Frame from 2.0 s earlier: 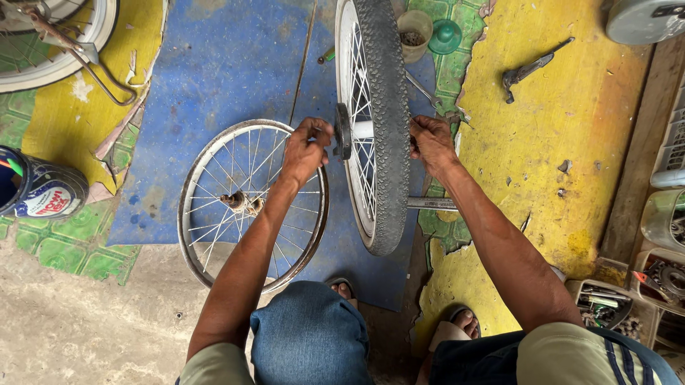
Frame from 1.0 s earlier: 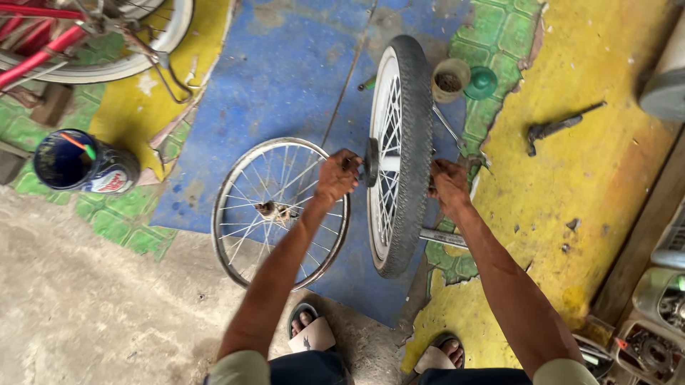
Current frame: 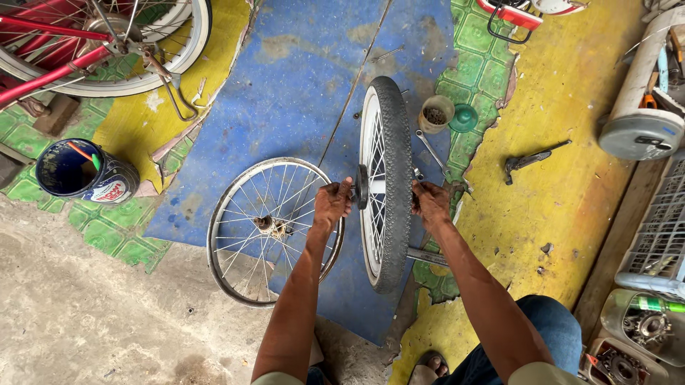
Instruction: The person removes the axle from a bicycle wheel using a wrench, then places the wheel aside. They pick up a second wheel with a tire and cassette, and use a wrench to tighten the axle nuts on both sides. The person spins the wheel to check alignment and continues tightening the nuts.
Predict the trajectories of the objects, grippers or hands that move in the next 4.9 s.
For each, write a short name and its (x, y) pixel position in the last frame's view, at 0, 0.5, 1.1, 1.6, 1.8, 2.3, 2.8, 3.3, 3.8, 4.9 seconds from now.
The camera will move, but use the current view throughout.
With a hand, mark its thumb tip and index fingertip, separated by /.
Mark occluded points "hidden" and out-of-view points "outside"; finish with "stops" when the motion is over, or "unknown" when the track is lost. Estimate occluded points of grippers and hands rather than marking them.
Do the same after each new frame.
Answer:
white-rimmed bicycle wheel with tire: (385, 184) (387, 185) (392, 186) (391, 185) (392, 187) (402, 188) (403, 185) (401, 183) (395, 185) (373, 168)
black round brake cover: (362, 187) (362, 187) (362, 187) (364, 186) (364, 187) (343, 174) (347, 164) stops
left hand: (355, 172)/(355, 186) (356, 164)/(355, 177) (356, 186)/(363, 183) (378, 182)/(363, 156) (389, 193)/(375, 155) (365, 167)/(345, 139) (368, 191)/(368, 178) (364, 183)/(371, 172) (392, 123)/(378, 105) (406, 119)/(384, 72)
right hand: (410, 176)/(410, 186) (413, 176)/(410, 185) (418, 181)/(413, 183) (416, 181)/(410, 186) (416, 178)/(413, 184) (425, 181)/(421, 182) (425, 182)/(422, 184) (425, 176)/(422, 182) (421, 180)/(416, 183) (409, 171)/(405, 178)

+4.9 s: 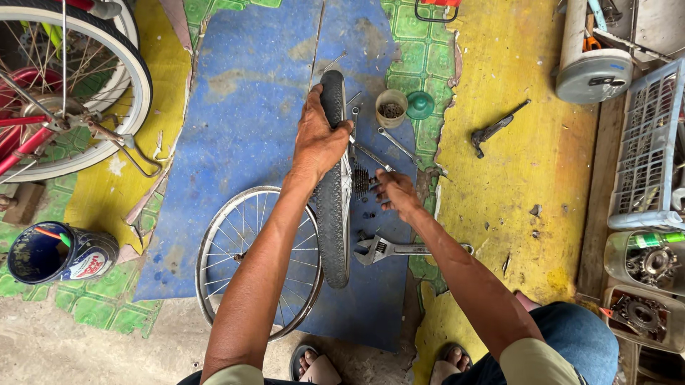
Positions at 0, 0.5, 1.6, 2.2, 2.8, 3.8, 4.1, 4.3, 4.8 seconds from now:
white-rimmed bicycle wheel with tire: (335, 179) (337, 177) (379, 168) (371, 173) (368, 175) (391, 187) (394, 187) (396, 171) (378, 133)
left hand: (349, 124)/(315, 84) (350, 120)/(319, 81) (423, 101)/(391, 62) (410, 111)/(382, 70) (392, 106)/(381, 82) (383, 156)/(388, 100) (357, 167)/(353, 134) (362, 165)/(345, 138) (363, 122)/(329, 109)
right hand: (373, 172)/(373, 180) (369, 172)/(368, 179) (453, 133)/(424, 136) (411, 132)/(402, 131) (375, 175)/(386, 138) (441, 201)/(437, 167) (436, 186)/(421, 149) (441, 158)/(429, 119) (423, 177)/(421, 166)

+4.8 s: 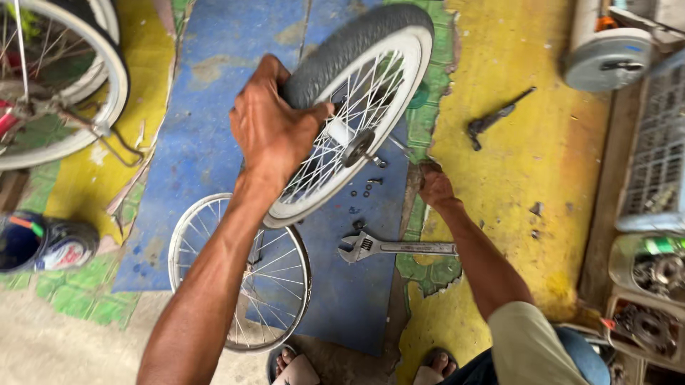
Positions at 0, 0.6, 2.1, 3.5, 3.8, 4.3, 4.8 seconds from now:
white-rimmed bicycle wheel with tire: (345, 120) (304, 154) (318, 150) (314, 151) (312, 152) stops
silver combination wrench: (427, 198) (407, 191) (383, 154) (378, 185) (375, 188) (392, 168) hidden
left hand: (328, 107)/(286, 91) (279, 131)/(238, 132) (327, 109)/(287, 103) (326, 113)/(289, 107) (326, 113)/(284, 107) (312, 121)/(278, 117) (323, 120)/(286, 116)
right hand: (414, 170)/(413, 158) (382, 191)/(389, 175) (372, 153)/(369, 145) (355, 159)/(358, 164) (363, 165)/(369, 176) (381, 165)/(380, 163) (343, 163)/(336, 141)

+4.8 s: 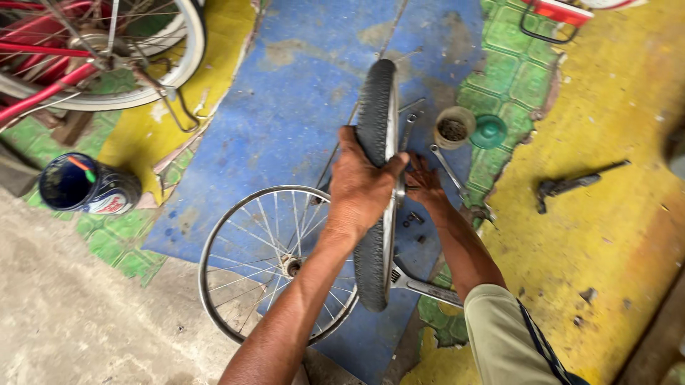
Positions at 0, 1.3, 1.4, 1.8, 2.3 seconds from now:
small metal axle nut: hidden (460, 203) (459, 202) (418, 204) (408, 199)
left hand: (404, 158)/(365, 141) (400, 152)/(361, 136) (394, 154)/(358, 139) (389, 168)/(353, 148) (397, 175)/(360, 156)
right hand: (396, 182)/(395, 157) (443, 202)/(444, 192) (449, 203)/(452, 199) (412, 196)/(412, 205) (404, 200)/(396, 197)

